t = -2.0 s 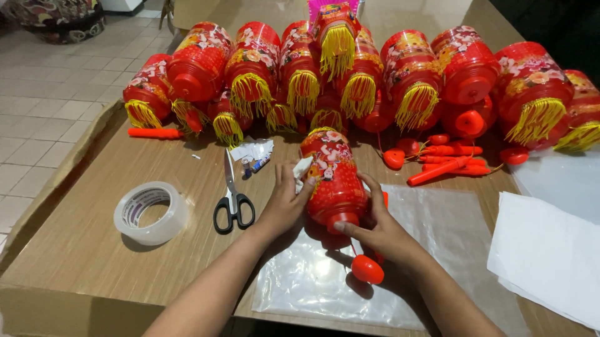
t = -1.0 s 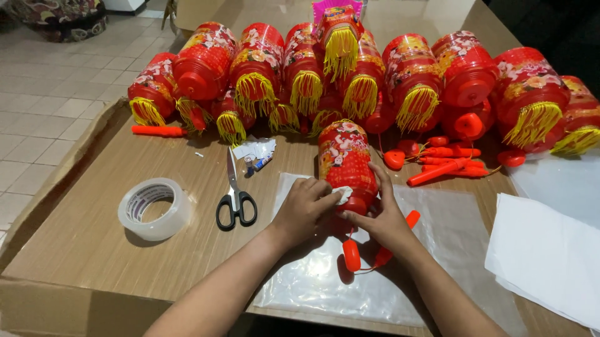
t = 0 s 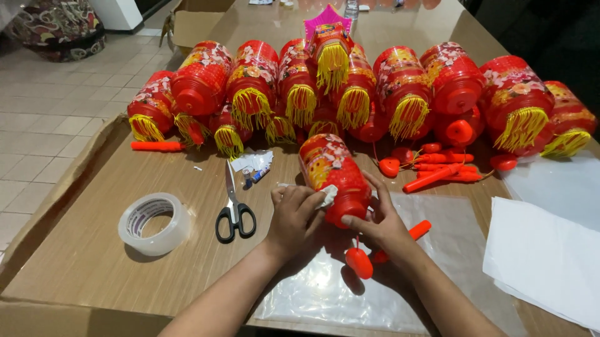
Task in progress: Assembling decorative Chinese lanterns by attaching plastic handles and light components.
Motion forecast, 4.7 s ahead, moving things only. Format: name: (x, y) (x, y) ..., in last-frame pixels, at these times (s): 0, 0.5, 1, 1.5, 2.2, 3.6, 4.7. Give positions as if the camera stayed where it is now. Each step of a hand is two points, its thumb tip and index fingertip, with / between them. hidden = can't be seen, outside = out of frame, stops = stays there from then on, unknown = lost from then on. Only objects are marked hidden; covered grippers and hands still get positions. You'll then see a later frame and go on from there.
red floral plastic lantern with attached handle: (335, 178) (330, 183) (342, 172) (337, 174) (325, 190) (317, 181) (324, 205)
crumpled white tissue: (327, 195) (334, 200) (341, 211) (336, 203) (329, 192) (345, 224) (320, 190)
left hand: (323, 211)/(325, 197) (330, 214)/(331, 201) (334, 223)/(339, 211) (343, 228)/(350, 226) (323, 202)/(323, 192) (345, 231)/(348, 223) (320, 194)/(318, 187)
right hand: (343, 223)/(365, 170) (335, 238)/(347, 178) (364, 197)/(376, 172) (367, 191)/(371, 180) (336, 246)/(346, 182) (337, 245)/(344, 191) (334, 261)/(342, 193)

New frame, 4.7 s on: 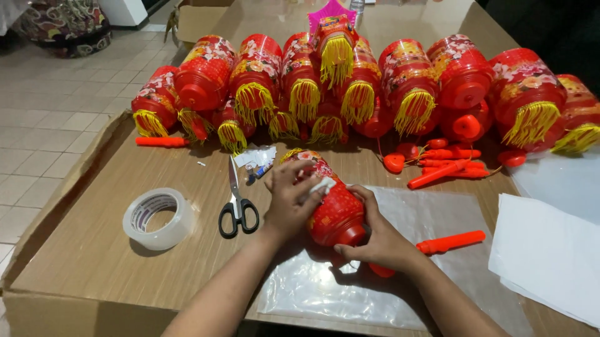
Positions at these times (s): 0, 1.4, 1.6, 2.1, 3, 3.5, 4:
red floral plastic lantern with attached handle: (327, 201) (325, 205) (328, 202) (327, 202) (315, 208) (330, 188) (319, 203)
crumpled white tissue: (322, 185) (301, 169) (304, 171) (307, 174) (289, 162) (332, 194) (291, 161)
left hand: (323, 190)/(321, 183) (301, 172)/(302, 164) (306, 178)/(305, 173) (306, 179)/(305, 172) (292, 167)/(290, 161) (331, 202)/(332, 191) (292, 165)/(291, 159)
right hand: (336, 257)/(345, 189) (339, 261)/(344, 191) (340, 256)/(352, 189) (337, 260)/(341, 192) (332, 270)/(336, 197) (334, 244)/(357, 184) (331, 258)/(340, 196)

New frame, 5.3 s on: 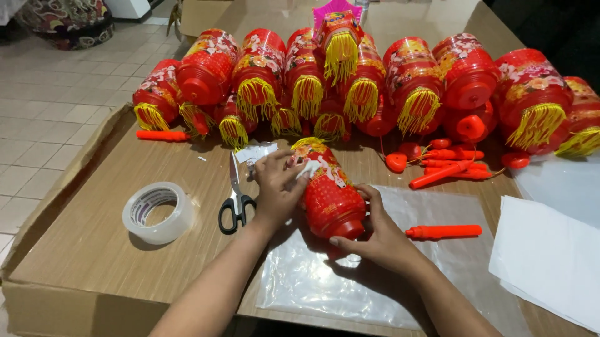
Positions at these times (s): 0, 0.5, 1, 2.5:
crumpled white tissue: (308, 169) (304, 166) (340, 199) (292, 157)
left hand: (309, 175)/(309, 168) (302, 170)/(301, 165) (339, 207)/(343, 194) (292, 163)/(291, 156)
right hand: (332, 245)/(354, 187) (336, 253)/(343, 189) (339, 246)/(348, 183) (334, 258)/(341, 196)

